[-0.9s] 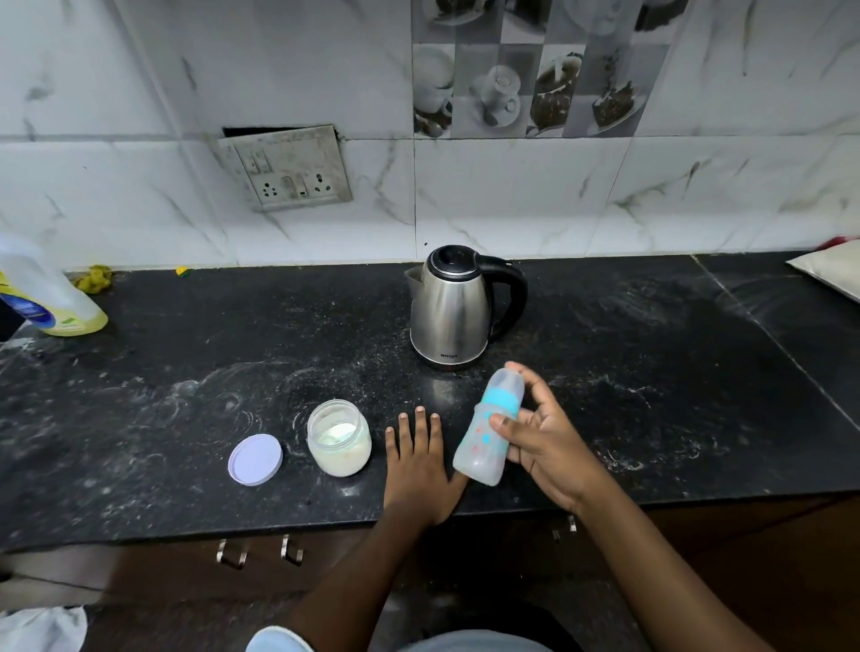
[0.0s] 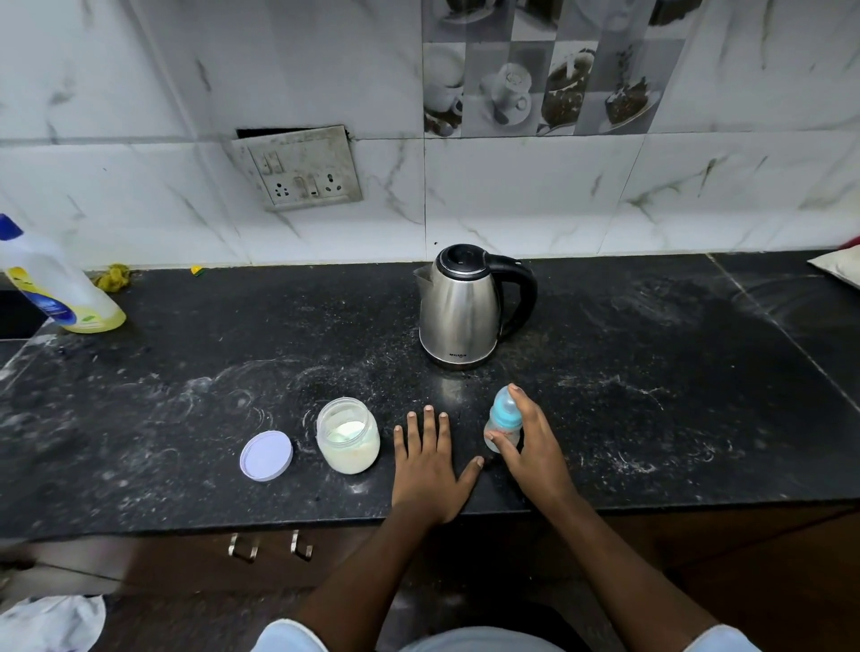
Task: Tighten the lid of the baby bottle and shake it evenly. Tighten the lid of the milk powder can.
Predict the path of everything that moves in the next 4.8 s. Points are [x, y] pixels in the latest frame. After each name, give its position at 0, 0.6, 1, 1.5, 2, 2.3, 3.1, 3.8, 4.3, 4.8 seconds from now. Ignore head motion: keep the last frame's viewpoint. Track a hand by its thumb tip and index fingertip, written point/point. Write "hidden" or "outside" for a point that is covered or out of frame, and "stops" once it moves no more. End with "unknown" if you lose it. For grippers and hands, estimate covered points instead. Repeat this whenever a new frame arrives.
round lavender jar lid: [266, 456] [266, 456] [266, 456] [266, 456] [279, 446] [297, 390] [350, 413] [336, 421] stops
left hand: [478, 457]/[439, 412] [478, 457]/[439, 410] [489, 466]/[464, 413] [296, 488]/[248, 459] [300, 450]/[269, 413] [295, 371]/[286, 360] [339, 468]/[321, 399] [360, 453]/[340, 406] stops
right hand: [492, 437]/[507, 387] [489, 441]/[526, 379] [522, 423]/[542, 374] [378, 462]/[389, 397] [354, 469]/[367, 387] [375, 433]/[372, 368] [339, 443]/[326, 381] [328, 458]/[317, 401] [333, 446]/[317, 392] [320, 442]/[316, 378]

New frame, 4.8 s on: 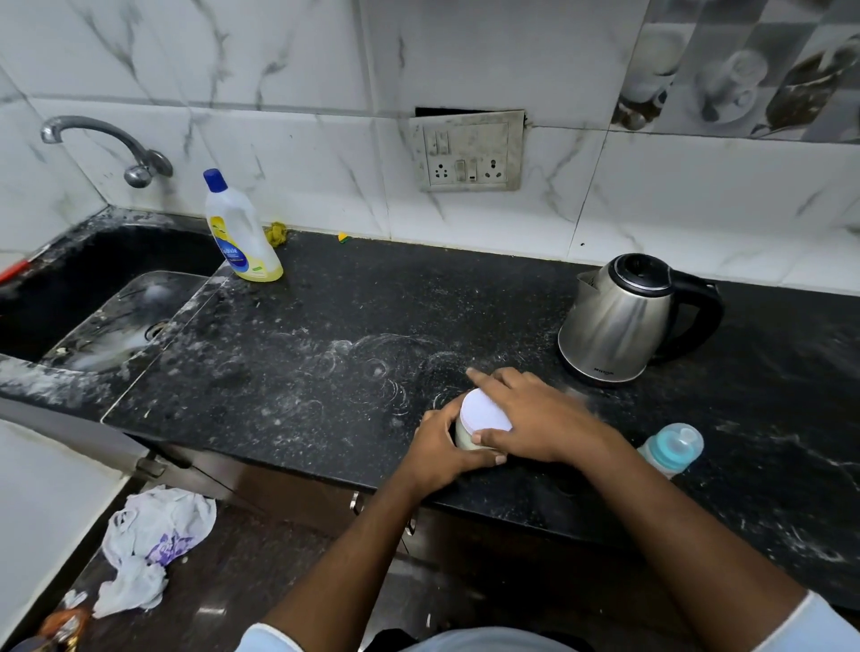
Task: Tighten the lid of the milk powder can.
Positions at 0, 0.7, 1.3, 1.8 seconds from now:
right hand: [474, 435]/[471, 369] [490, 450]/[459, 393] [463, 408]/[502, 391] [458, 433]/[468, 406]

